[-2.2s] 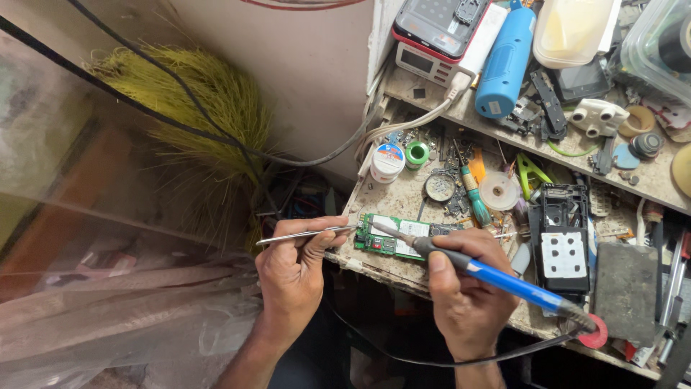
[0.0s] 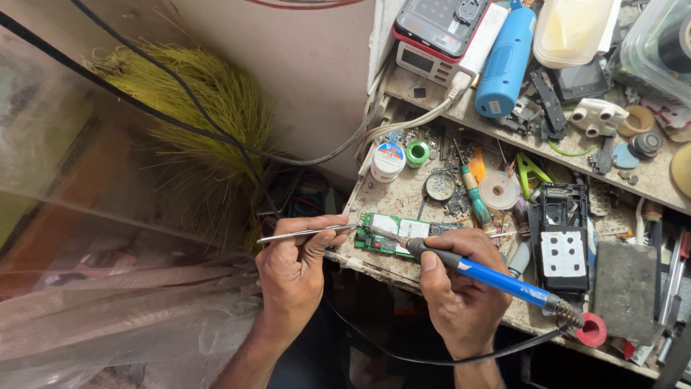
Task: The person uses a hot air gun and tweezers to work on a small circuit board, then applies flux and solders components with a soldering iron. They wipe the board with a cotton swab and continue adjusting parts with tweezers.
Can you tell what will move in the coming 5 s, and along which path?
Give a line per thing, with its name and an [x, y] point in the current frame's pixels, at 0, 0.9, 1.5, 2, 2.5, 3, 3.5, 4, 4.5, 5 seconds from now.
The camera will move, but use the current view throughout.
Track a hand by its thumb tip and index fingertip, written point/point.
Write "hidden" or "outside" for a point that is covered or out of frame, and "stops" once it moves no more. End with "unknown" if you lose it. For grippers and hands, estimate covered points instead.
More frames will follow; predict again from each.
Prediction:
blue soldering iron: [475, 270] [477, 270] [480, 271] [477, 269] [471, 268] [480, 270] [474, 270] [470, 272] [486, 274] [518, 264]
metal tweezers: [308, 232] [307, 233] [307, 233] [308, 232] [308, 232] [307, 231] [307, 231] [307, 230] [308, 230] [306, 204]
left hand: [333, 230]/[329, 221] [332, 230]/[328, 221] [331, 230]/[329, 222] [332, 229]/[328, 220] [332, 229]/[328, 221] [332, 228]/[329, 220] [330, 229]/[328, 220] [332, 229]/[328, 220] [331, 227]/[327, 219] [338, 203]/[331, 187]
right hand: [429, 253]/[436, 243] [430, 253]/[437, 242] [432, 252]/[438, 242] [430, 251]/[436, 242] [425, 251]/[434, 243] [433, 252]/[440, 243] [428, 252]/[434, 243] [424, 254]/[432, 244] [440, 255]/[449, 245] [493, 247]/[506, 233]

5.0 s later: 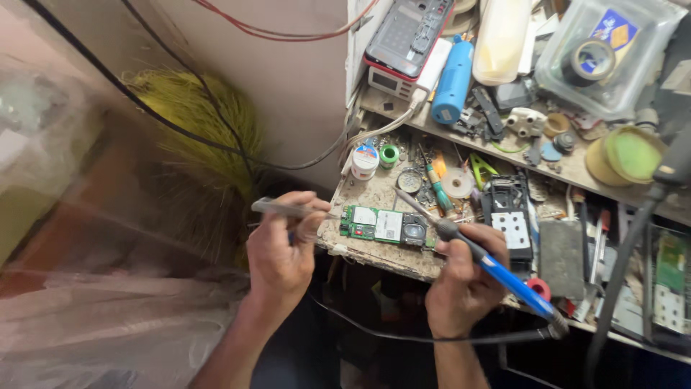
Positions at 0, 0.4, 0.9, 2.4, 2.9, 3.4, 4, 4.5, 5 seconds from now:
blue soldering iron: [480, 257] [558, 310] [391, 310] hidden hidden hidden hidden hidden hidden
metal tweezers: [294, 210] [399, 193] stops
green phone circuit board: [388, 227] [388, 227] [388, 227] [388, 227] [388, 227] [398, 221] [395, 220] [379, 267] [362, 296]
left hand: [322, 209]/[315, 196] [372, 192]/[375, 192] [344, 386]/[345, 350] unknown
right hand: [459, 243]/[469, 231] [532, 289]/[540, 278] [397, 277]/[401, 252] unknown

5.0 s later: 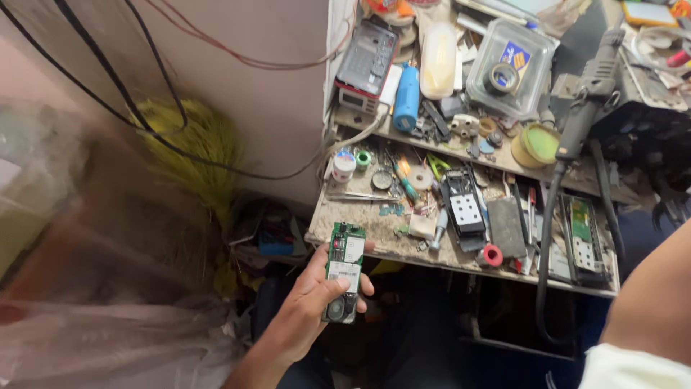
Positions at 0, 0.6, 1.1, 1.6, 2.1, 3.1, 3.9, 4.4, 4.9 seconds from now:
green phone circuit board: [344, 272] [356, 301] [366, 317] [363, 312] [363, 315] [360, 312] [348, 263] [343, 287] [342, 300]
clear spray bottle: hidden [438, 338] [426, 333] [413, 324] [404, 314] [400, 313] [544, 249] hidden hidden
left hand: [345, 276]/[358, 244] [354, 297]/[364, 269] [364, 308]/[374, 277] [363, 308]/[367, 275] [362, 306]/[369, 278] [359, 303]/[368, 275] [357, 255]/[363, 233] [342, 277]/[348, 255] [338, 286]/[345, 263]
right hand: outside [462, 328]/[443, 276] [402, 321]/[424, 267] [382, 314]/[405, 267] [379, 306]/[391, 269] [375, 310]/[389, 270] [528, 275]/[549, 228] outside [593, 88]/[595, 90]

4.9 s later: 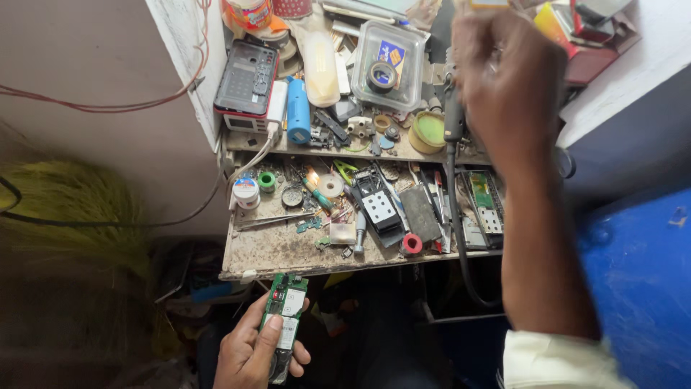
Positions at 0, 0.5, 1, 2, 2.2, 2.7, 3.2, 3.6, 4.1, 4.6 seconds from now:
green phone circuit board: [283, 326] [289, 328] [289, 326] [296, 343] [291, 342] [286, 344] [284, 344] [275, 350] [286, 351] [290, 355]
red and white toothbrush: hidden hidden [429, 119] [366, 308] [369, 288] [344, 298] [343, 297] [378, 289] [340, 303] [334, 307]
left hand: [276, 313]/[282, 286] [282, 322]/[295, 294] [281, 318]/[293, 290] [293, 338]/[304, 306] [283, 338]/[295, 306] [279, 339]/[291, 307] [276, 338]/[289, 306] [266, 345]/[283, 315] [274, 344]/[287, 312] [276, 352]/[293, 318]
right hand: [449, 73]/[452, 74] [408, 177]/[423, 171] [408, 121]/[417, 129] [338, 304]/[347, 303] [354, 293]/[359, 290] [332, 305]/[325, 286] [329, 300]/[321, 282] [360, 293]/[355, 276] [329, 307]/[316, 291] [333, 305]/[317, 293]

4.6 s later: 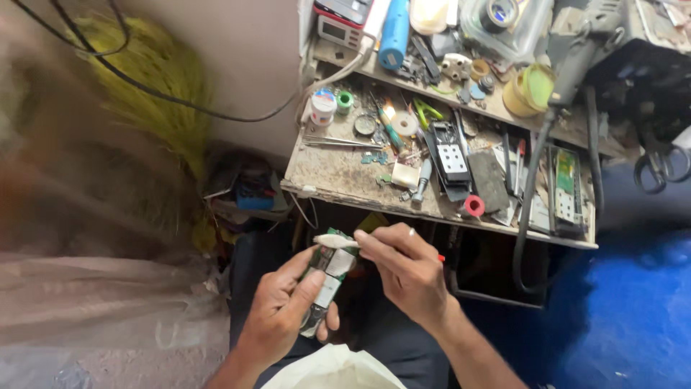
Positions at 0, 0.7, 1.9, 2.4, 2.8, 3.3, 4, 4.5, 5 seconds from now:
metal tweezers: [342, 143] [342, 143] [342, 143] [342, 143] [342, 143] [342, 143] [342, 143] [335, 146] [404, 157]
green phone circuit board: [327, 281] [323, 275] [307, 277] [306, 262] [322, 272] [322, 272] [308, 253] [310, 253] [300, 244]
red and white toothbrush: [380, 250] [378, 256] [394, 250] [514, 178] [409, 229] [400, 230] [503, 157] [503, 167] [503, 167]
left hand: [316, 274]/[335, 249] [318, 268]/[335, 245] [302, 270]/[324, 251] [297, 251]/[319, 232] [317, 261]/[337, 244] [314, 262]/[333, 240] [307, 246]/[313, 221] [311, 249]/[315, 219] [299, 241]/[305, 212]
right hand: [378, 248]/[368, 231] [370, 250]/[360, 232] [375, 250]/[367, 234] [498, 185]/[506, 163] [401, 237]/[388, 225] [391, 236]/[380, 221] [497, 150]/[495, 141] [341, 159]/[341, 151] [407, 183]/[404, 168]

